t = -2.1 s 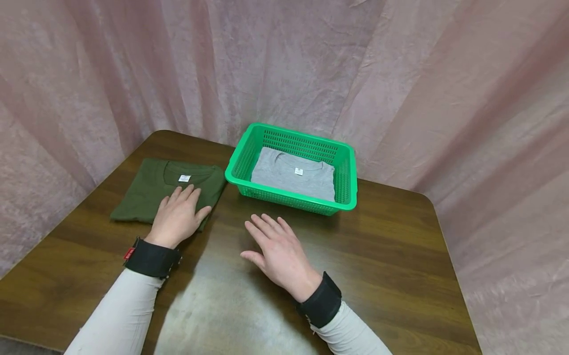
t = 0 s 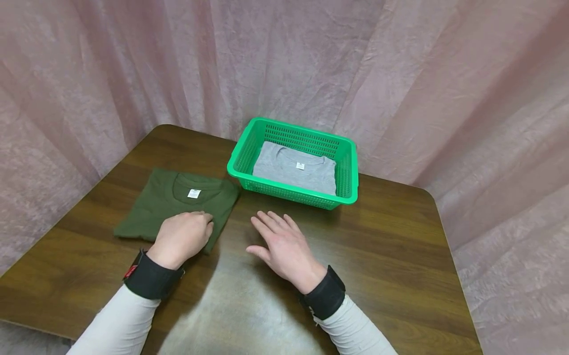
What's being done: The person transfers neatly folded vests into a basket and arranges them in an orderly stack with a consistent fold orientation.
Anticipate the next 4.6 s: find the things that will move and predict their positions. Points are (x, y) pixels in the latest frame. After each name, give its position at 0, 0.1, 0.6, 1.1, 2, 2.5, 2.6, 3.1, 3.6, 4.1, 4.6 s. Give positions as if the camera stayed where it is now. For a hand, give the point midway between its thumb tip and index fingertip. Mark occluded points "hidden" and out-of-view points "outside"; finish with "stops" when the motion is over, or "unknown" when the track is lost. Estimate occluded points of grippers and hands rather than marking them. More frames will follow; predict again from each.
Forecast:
folded olive green vest: (180, 209) (180, 210) (186, 216) (194, 222) (202, 224) (202, 224) (202, 224) (202, 224) (203, 224) (207, 226) (218, 230)
left hand: (207, 225) (208, 228) (212, 234) (220, 240) (215, 217) (187, 198) (184, 197) (180, 199) (182, 202) (186, 205) (196, 211)
right hand: (248, 233) (249, 233) (253, 236) (257, 238) (256, 236) (248, 234) (246, 234) (238, 236) (238, 238) (242, 239) (252, 243)

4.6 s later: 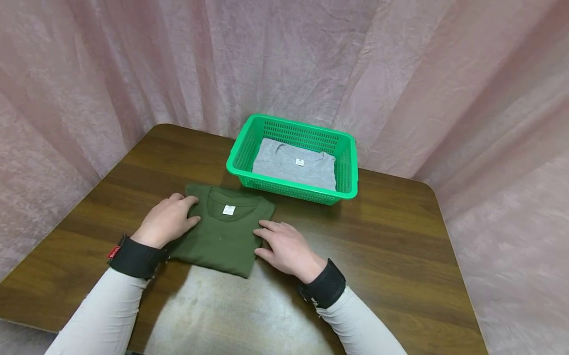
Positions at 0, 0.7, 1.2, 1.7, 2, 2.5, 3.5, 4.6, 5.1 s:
folded olive green vest: (219, 228) (239, 234) (253, 239) (269, 242) (275, 243) (280, 244) stops
left hand: (196, 209) (217, 215) (230, 220) (243, 225) (249, 228) (255, 227) (253, 217) (242, 223) (244, 227)
right hand: (253, 240) (273, 247) (286, 250) (300, 252) (306, 251) (310, 250) (323, 242) (326, 248) (320, 250)

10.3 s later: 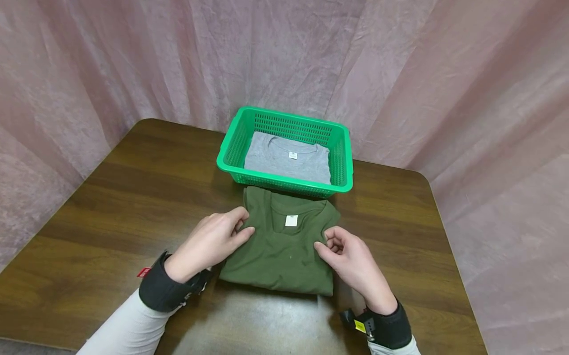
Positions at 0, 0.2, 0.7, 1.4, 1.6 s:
folded olive green vest: (284, 242) (285, 241) (287, 235) (293, 214) (294, 206)
left hand: (247, 228) (247, 227) (247, 222) (252, 200) (252, 192)
right hand: (317, 245) (318, 244) (323, 240) (333, 220) (334, 212)

